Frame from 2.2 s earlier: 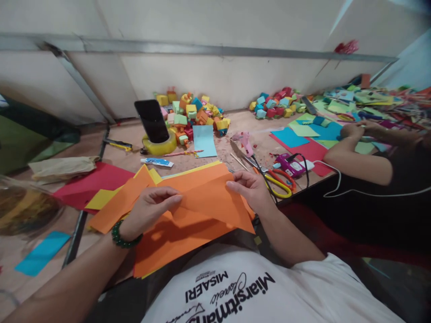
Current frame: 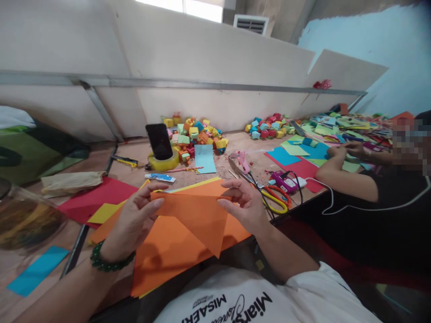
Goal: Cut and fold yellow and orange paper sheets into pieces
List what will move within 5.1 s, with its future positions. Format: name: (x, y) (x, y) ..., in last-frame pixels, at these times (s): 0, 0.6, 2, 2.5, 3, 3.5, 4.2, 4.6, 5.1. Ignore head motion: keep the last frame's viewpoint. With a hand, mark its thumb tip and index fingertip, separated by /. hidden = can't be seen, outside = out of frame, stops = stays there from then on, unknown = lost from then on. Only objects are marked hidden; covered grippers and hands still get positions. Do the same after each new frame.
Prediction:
orange paper sheet with creases: (197, 214) (200, 216) (199, 199) (198, 218) (201, 206) (207, 203) (227, 212) (224, 210) (208, 212)
green craft knife: (237, 190) (237, 190) (237, 190) (237, 190) (237, 190) (245, 194) (255, 189) (238, 186) (241, 194)
left hand: (167, 201)/(169, 191) (180, 202)/(184, 203) (161, 217)/(167, 217) (195, 260)/(197, 222) (197, 239)/(196, 222) (210, 216)/(210, 202) (215, 211)/(220, 213) (220, 213)/(217, 225) (211, 228)/(205, 221)
right hand: (218, 201)/(222, 188) (220, 207)/(222, 189) (232, 205)/(226, 213) (206, 240)/(201, 223) (247, 205)/(245, 202) (250, 199)/(251, 201) (249, 206)/(247, 188) (238, 209)/(236, 196) (247, 198)/(247, 198)

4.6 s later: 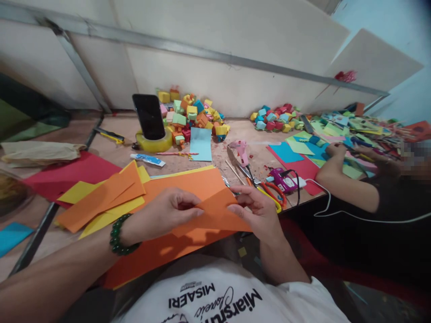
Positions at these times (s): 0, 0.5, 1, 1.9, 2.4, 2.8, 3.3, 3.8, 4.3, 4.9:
orange paper sheet with creases: (212, 206) (195, 203) (196, 201) (199, 204) (199, 204) (197, 204) (196, 204) (195, 205) stops
green craft knife: (230, 187) (234, 189) (246, 188) (236, 211) (235, 212) (233, 214) (227, 217) (226, 221) (220, 222) (214, 224)
left hand: (206, 210)/(202, 222) (196, 220)/(192, 212) (199, 213)/(192, 201) (199, 204)/(203, 190) (205, 215)/(214, 201) (205, 215)/(214, 200) (206, 215)/(215, 201) (198, 215)/(207, 202) (188, 217)/(199, 202) (189, 217)/(200, 202)
right hand: (228, 206)/(228, 191) (239, 192)/(240, 193) (247, 197)/(245, 198) (237, 212)/(234, 210) (239, 211)/(233, 212) (238, 212)/(232, 214) (234, 214)/(227, 215) (233, 217)/(227, 216) (230, 218)/(223, 217) (226, 219)/(221, 218)

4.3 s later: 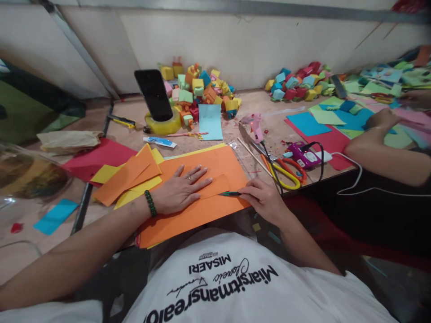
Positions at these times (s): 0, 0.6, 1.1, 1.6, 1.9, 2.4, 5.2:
green craft knife: (232, 194) (229, 195) (224, 198) (217, 200) (215, 199) (210, 202) (239, 159)
right hand: (243, 193)/(236, 193) (239, 194)/(233, 194) (234, 196)/(228, 196) (226, 198)/(221, 198) (224, 198)/(220, 198) (221, 201)/(216, 200) (244, 170)/(240, 169)

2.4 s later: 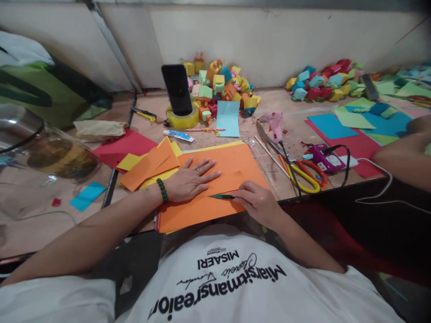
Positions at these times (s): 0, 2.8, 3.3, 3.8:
orange paper sheet with creases: (214, 181) (217, 172) stops
green craft knife: (226, 196) (258, 157) stops
right hand: (236, 196)/(230, 196) (260, 168)/(256, 167) (260, 169)/(255, 168) (259, 166)/(254, 164)

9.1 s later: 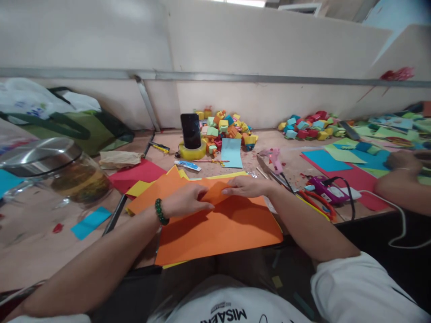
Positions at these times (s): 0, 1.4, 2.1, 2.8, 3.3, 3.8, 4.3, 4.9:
orange paper sheet with creases: (215, 193) (212, 195) (213, 201) (214, 202) (214, 202) (217, 203) (222, 203) (219, 205)
left hand: (214, 207)/(206, 204) (214, 190)/(208, 193) (214, 186)/(207, 191) (212, 185)/(205, 195) (213, 186)/(205, 196) (209, 190)/(212, 184) (206, 211)/(215, 215) (204, 218)/(210, 224)
right hand: (221, 192)/(236, 196) (214, 188)/(225, 190) (214, 187)/(224, 192) (214, 187)/(224, 194) (214, 187)/(220, 192) (215, 186)/(221, 191) (217, 186)/(220, 191) (228, 207)/(227, 211)

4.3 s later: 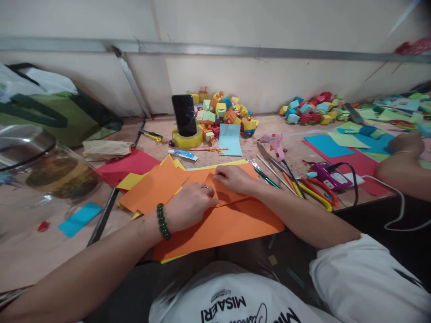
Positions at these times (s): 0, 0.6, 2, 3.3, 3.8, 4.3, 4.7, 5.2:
orange paper sheet with creases: (221, 193) (217, 196) (224, 196) (218, 199) (220, 191) (221, 212) (223, 224) (219, 210)
left hand: (204, 202)/(214, 206) (202, 210)/(209, 215) (208, 209)/(212, 213) (219, 227)/(214, 206) (197, 211)/(189, 192) (201, 242)/(204, 246) (191, 247)/(208, 238) (199, 209)/(191, 217)
right hand: (215, 176)/(218, 181) (227, 197)/(226, 201) (247, 206)/(231, 204) (234, 212)/(223, 209) (263, 209)/(248, 205) (245, 215)/(239, 189) (252, 232)/(244, 232) (242, 205)/(245, 198)

